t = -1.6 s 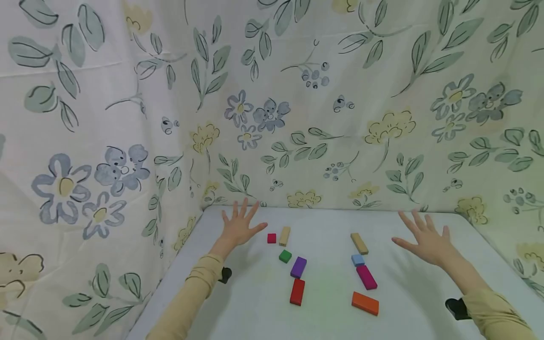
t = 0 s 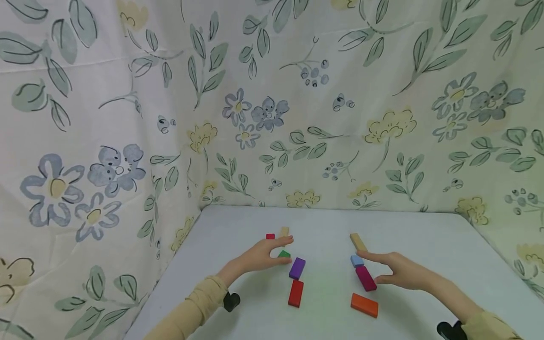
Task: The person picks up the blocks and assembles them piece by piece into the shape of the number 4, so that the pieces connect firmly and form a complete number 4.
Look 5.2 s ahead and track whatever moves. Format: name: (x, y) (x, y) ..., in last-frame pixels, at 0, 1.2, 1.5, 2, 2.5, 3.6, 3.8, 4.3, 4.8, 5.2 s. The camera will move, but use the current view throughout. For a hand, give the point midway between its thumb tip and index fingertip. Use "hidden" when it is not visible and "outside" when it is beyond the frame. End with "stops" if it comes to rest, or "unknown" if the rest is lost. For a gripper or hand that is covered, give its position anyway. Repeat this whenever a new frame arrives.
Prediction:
long red block: (296, 294) (296, 294) (296, 294) (296, 294) (296, 293) (297, 297) (298, 297) (310, 287) (324, 279) (327, 277)
long orange block: (365, 305) (365, 305) (365, 305) (364, 304) (362, 307) (359, 306) (359, 305) (358, 296) stops
left hand: (292, 252) (294, 288) (292, 290) (292, 293) (292, 294) (294, 297) (295, 297) (307, 287) (323, 279) (325, 279)
right hand: (365, 270) (356, 299) (358, 304) (362, 307) (360, 310) (360, 308) (360, 306) (358, 298) (359, 295) (360, 294)

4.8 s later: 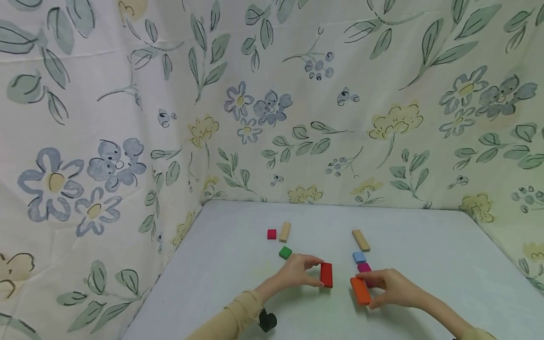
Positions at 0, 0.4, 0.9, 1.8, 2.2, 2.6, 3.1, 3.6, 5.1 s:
long orange block: (360, 291) (360, 290) (358, 289) (352, 292) (349, 291) (344, 294) (336, 295) (333, 297) (327, 296)
left hand: (325, 276) (327, 276) (325, 275) (325, 277) (332, 283) (332, 289) stops
right hand: (362, 293) (362, 291) (359, 291) (352, 294) (350, 293) (344, 295) (335, 297) stops

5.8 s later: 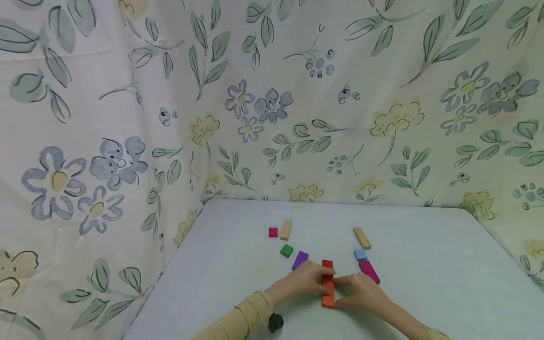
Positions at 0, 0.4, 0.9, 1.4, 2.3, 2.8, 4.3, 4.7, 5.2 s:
right hand: (333, 297) (332, 298) (332, 296) (334, 295) (373, 245) (379, 241) (367, 255) stops

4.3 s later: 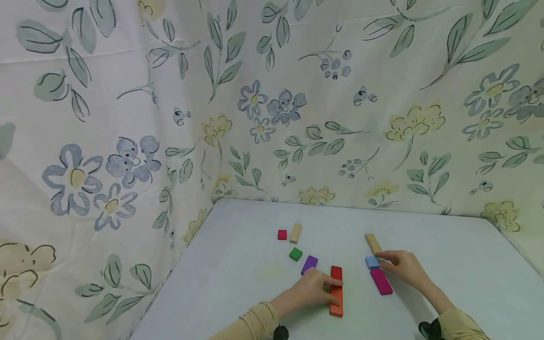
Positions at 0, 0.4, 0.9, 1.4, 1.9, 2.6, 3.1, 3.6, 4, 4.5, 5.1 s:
small light blue block: (372, 263) (372, 263) (372, 262) (371, 262) (373, 262) (376, 262) (376, 259) (370, 256) (368, 254) (365, 247) (356, 244)
right hand: (380, 263) (378, 264) (376, 264) (376, 265) (378, 266) (382, 265) (382, 262) (376, 260) (375, 256) (371, 250) (362, 246)

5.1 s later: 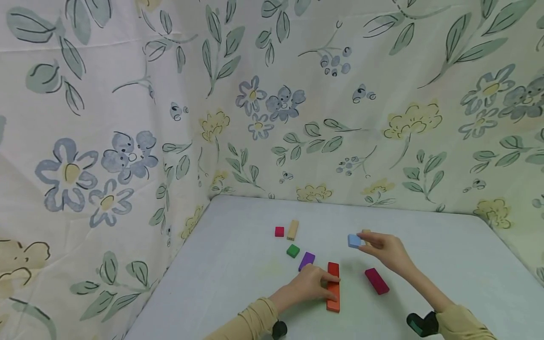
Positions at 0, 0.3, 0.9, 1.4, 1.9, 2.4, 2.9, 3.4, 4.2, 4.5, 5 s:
small light blue block: (354, 241) (351, 240) (344, 242) (340, 247) (338, 249) (336, 255) stops
right hand: (360, 243) (356, 243) (348, 245) (344, 249) (342, 251) (340, 256) (340, 257) (337, 259) stops

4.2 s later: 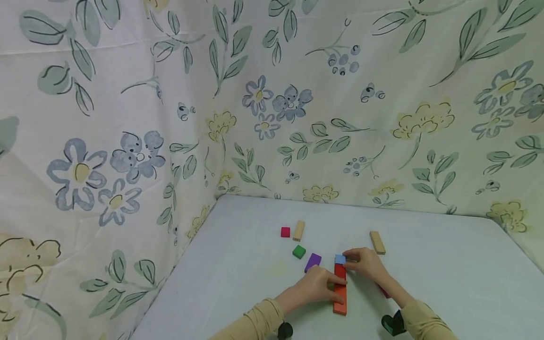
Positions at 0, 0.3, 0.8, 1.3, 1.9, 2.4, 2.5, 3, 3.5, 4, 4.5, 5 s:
right hand: (344, 264) (344, 264) (344, 264) (344, 263) (344, 261) (351, 260) (355, 261) (374, 267) (389, 277) (390, 286) (388, 289) (387, 290)

